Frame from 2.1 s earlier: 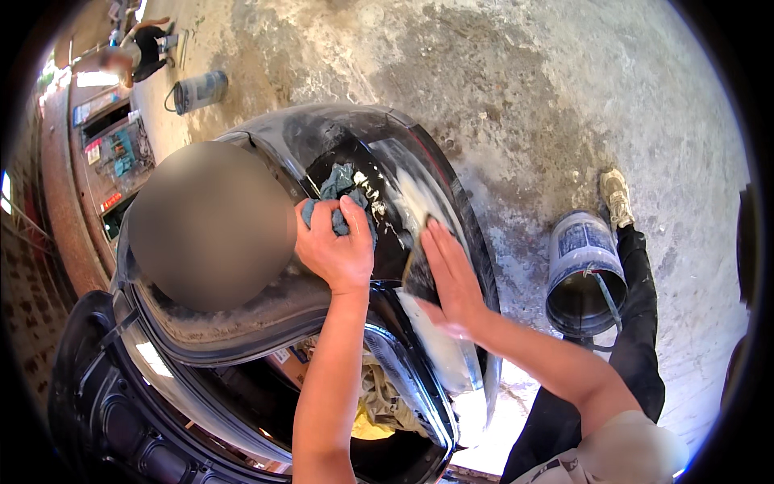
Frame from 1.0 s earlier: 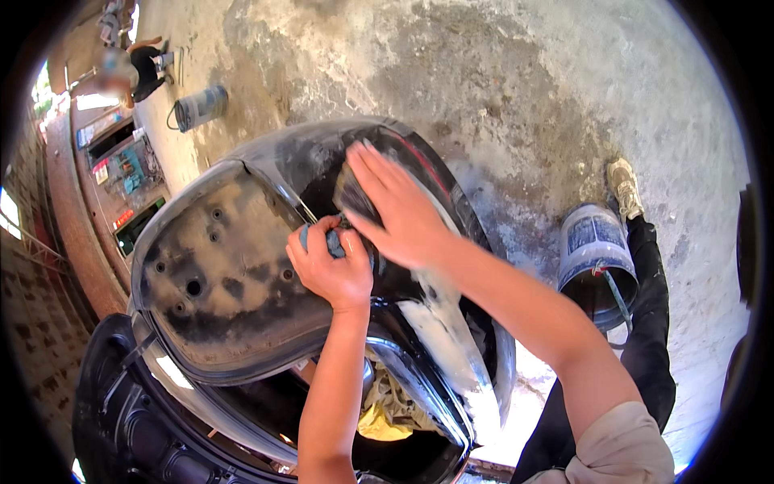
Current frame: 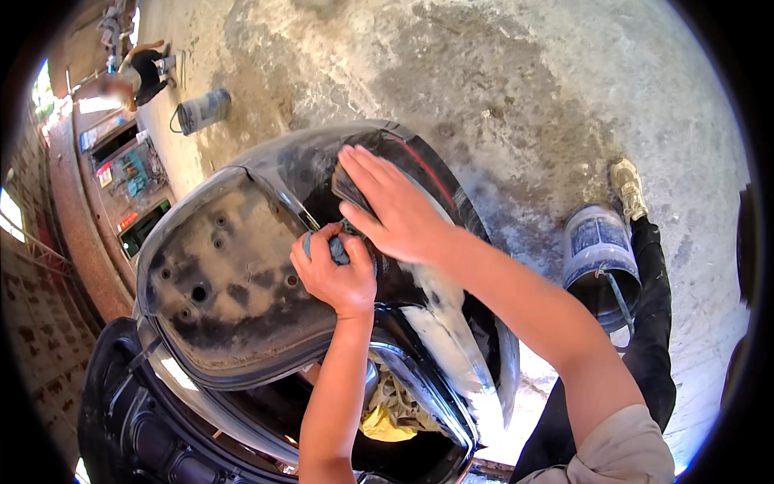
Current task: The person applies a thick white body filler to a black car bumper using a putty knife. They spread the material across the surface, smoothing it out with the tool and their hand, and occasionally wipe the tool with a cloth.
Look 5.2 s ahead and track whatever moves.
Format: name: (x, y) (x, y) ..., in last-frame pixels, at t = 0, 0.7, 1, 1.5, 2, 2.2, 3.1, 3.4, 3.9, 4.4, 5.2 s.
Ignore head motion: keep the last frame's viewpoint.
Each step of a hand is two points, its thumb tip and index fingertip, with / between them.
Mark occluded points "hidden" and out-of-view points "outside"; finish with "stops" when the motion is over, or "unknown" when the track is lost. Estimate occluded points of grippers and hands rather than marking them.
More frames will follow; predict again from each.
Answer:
blue-grey cloth rag: (335, 246) (343, 243) (341, 248) (339, 250) (348, 259) stops
black sandpaper block: (354, 190) (440, 269) (385, 187) (415, 220) (432, 250) (455, 293) (449, 283) (443, 262) (462, 276) (461, 280) (454, 260)
left hand: (346, 234)/(336, 228) (352, 229)/(345, 238) (352, 233)/(345, 241) (352, 233)/(342, 239) (354, 248)/(352, 243) (359, 249)/(359, 247) (352, 240)/(345, 232) (350, 246)/(348, 238) (351, 246)/(350, 240) (355, 239)/(353, 239) (353, 232)/(348, 251)
right hand: (359, 230)/(361, 171) (406, 268)/(424, 205) (388, 233)/(405, 176) (415, 258)/(427, 204) (417, 279)/(429, 215) (429, 303)/(441, 240) (423, 292)/(441, 231) (424, 279)/(435, 221) (437, 283)/(446, 226) (439, 288)/(447, 232) (436, 277)/(444, 223)

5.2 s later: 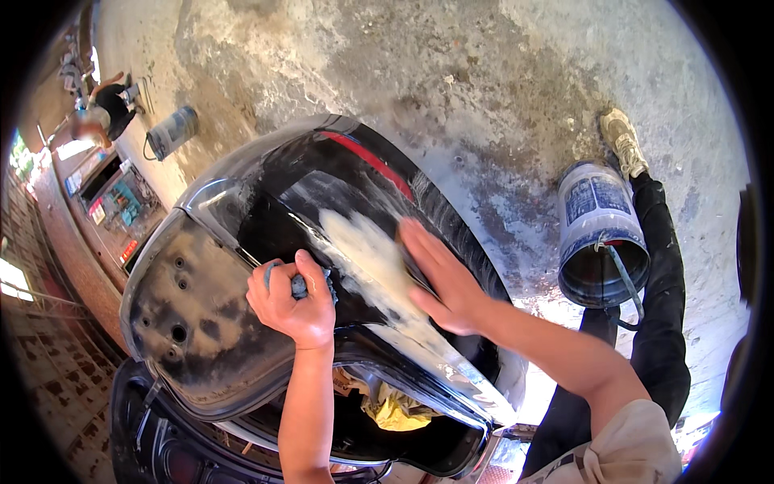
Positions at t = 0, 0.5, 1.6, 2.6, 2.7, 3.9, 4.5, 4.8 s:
black sandpaper block: (417, 263) (435, 282) (397, 240) (423, 271) (436, 282) (332, 210) (414, 287) (406, 257)
left hand: (299, 252)/(298, 273) (302, 255)/(301, 269) (298, 253)/(295, 269) (298, 256)/(295, 269) (298, 256)/(295, 267) (298, 264)/(296, 258) stops
right hand: (399, 285)/(401, 221) (414, 296)/(415, 235) (397, 281)/(401, 214) (409, 293)/(412, 229) (410, 294)/(414, 230) (342, 264)/(349, 186) (397, 317)/(406, 243) (411, 314)/(421, 244)

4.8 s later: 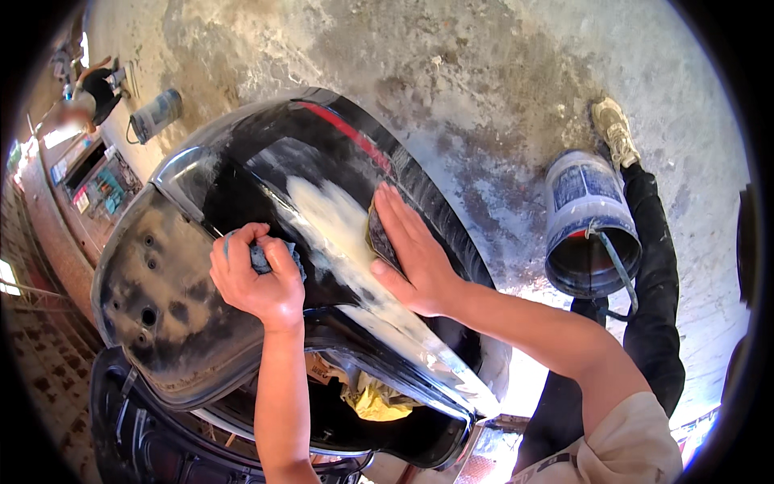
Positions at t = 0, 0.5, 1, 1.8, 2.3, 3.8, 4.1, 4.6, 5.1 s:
black sandpaper block: (383, 235) (413, 267) (439, 298) (402, 283) (394, 304) (360, 287) (391, 313) (392, 322) (378, 290)
left hand: (262, 239)/(264, 231) (262, 239)/(263, 232) (258, 238)/(258, 230) (265, 223)/(259, 238) (263, 223)/(264, 247) (271, 226)/(270, 245) (270, 219)/(267, 241) stops
right hand: (388, 297)/(400, 222) (410, 308)/(414, 238) (421, 318)/(424, 250) (382, 314)/(387, 232) (372, 326)/(364, 244) (354, 325)/(333, 238) (370, 335)/(345, 252) (372, 345)/(348, 263) (369, 325)/(355, 240)

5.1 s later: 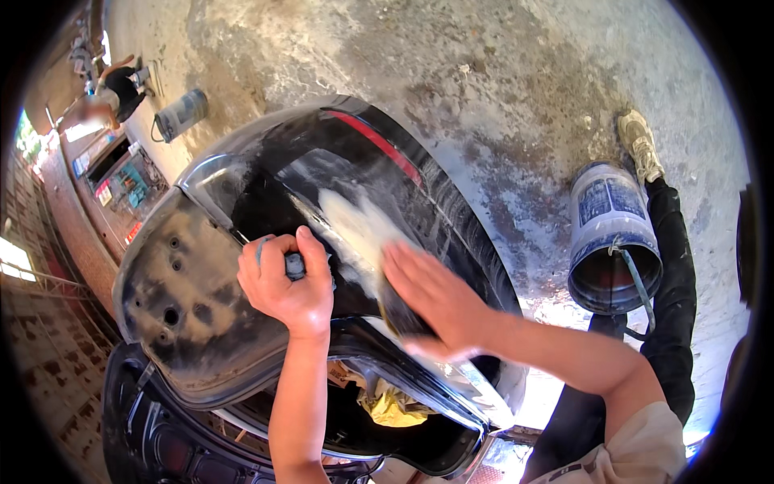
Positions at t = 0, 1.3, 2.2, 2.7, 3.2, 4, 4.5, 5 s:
blue-grey cloth rag: (294, 265) (293, 263) (290, 264) (289, 263) (290, 262) (252, 199) (435, 317) (602, 299)
black sandpaper block: (405, 302) (425, 309) (417, 285) (397, 247) (415, 276) (595, 209) (622, 205) (632, 197)
left hand: (299, 228)/(294, 247) (302, 228)/(296, 246) (301, 228)/(295, 247) (298, 227)/(291, 248) (298, 226)/(291, 246) (318, 128)/(299, 127) (494, 300)/(493, 293) (611, 293)/(602, 289)
right hand: (394, 336)/(385, 252) (407, 333)/(403, 252) (408, 333)/(406, 249) (402, 308)/(402, 230) (416, 328)/(409, 251) (601, 221)/(583, 220) (629, 208)/(615, 211) (638, 204)/(640, 188)

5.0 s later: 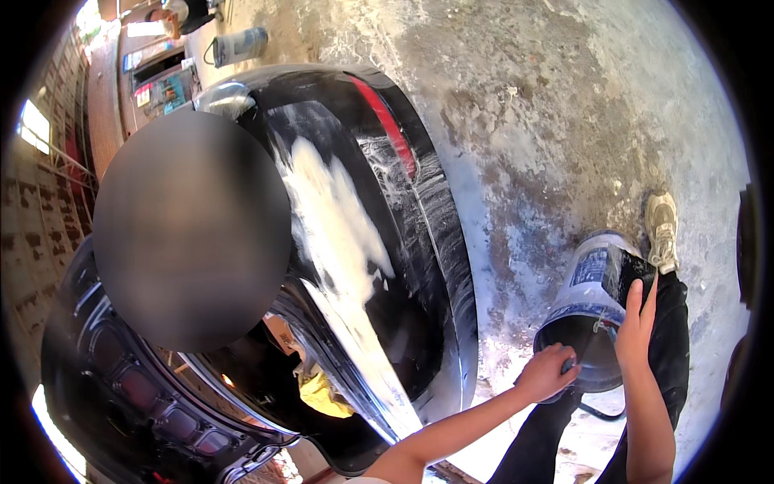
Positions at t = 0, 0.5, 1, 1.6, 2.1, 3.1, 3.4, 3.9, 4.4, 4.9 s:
blue-grey cloth rag: (565, 369) hidden hidden hidden (610, 352) (210, 325) (213, 324) (250, 351) (251, 393) (304, 410)
black sandpaper block: (634, 276) (656, 275) (651, 281) (651, 275) (619, 274) (349, 232) (304, 197) (297, 188) (381, 266) (379, 322)
left hand: (576, 367)/(568, 359) (605, 302)/(597, 287) (608, 297)/(600, 284) (615, 306)/(608, 290) (608, 355)/(605, 330) (212, 333)/(185, 289) (216, 329)/(183, 287) (251, 364)/(224, 317) (246, 410)/(223, 366) (291, 417)/(292, 371)
right hand: (638, 285)/(645, 271) (664, 280)/(668, 264) (656, 288)/(656, 279) (649, 296)/(664, 287) (613, 300)/(618, 258) (333, 259)/(324, 200) (297, 234)/(288, 165) (294, 237)/(290, 168) (384, 320)/(371, 276) (374, 331)/(354, 298)

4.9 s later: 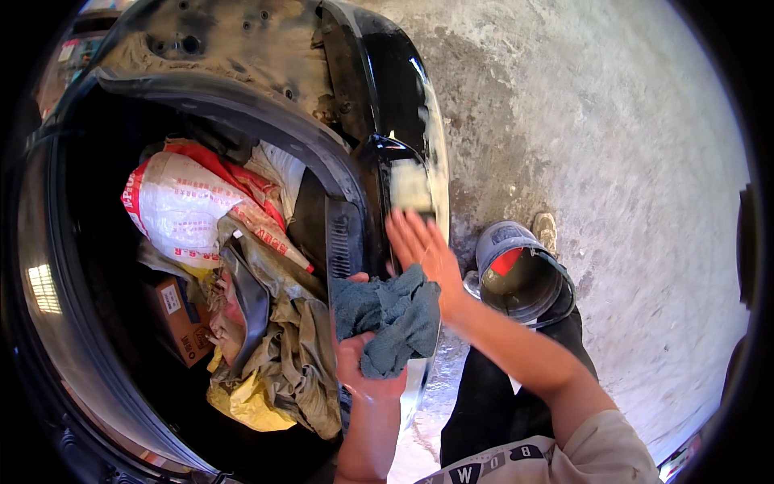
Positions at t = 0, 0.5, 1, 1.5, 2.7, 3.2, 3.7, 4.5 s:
blue-grey cloth rag: (387, 317) (382, 354) (375, 364) (396, 346) (445, 208) (402, 224) (433, 303) (429, 300)
black sandpaper block: (409, 236) (419, 272) (418, 286) (419, 243) (418, 236) (414, 160) (436, 220) (424, 188)
left hand: (364, 342)/(355, 275) (353, 383)/(353, 317) (340, 384)/(343, 322) (347, 355)/(377, 310) (459, 202)/(443, 188) (420, 218)/(394, 205) (440, 310)/(429, 293) (439, 309)/(424, 289)
right hand: (392, 255)/(390, 212) (400, 286)/(395, 241) (406, 300)/(393, 255) (400, 264)/(395, 220) (406, 237)/(399, 186) (411, 215)/(415, 174) (410, 232)/(408, 183) (414, 226)/(405, 176)

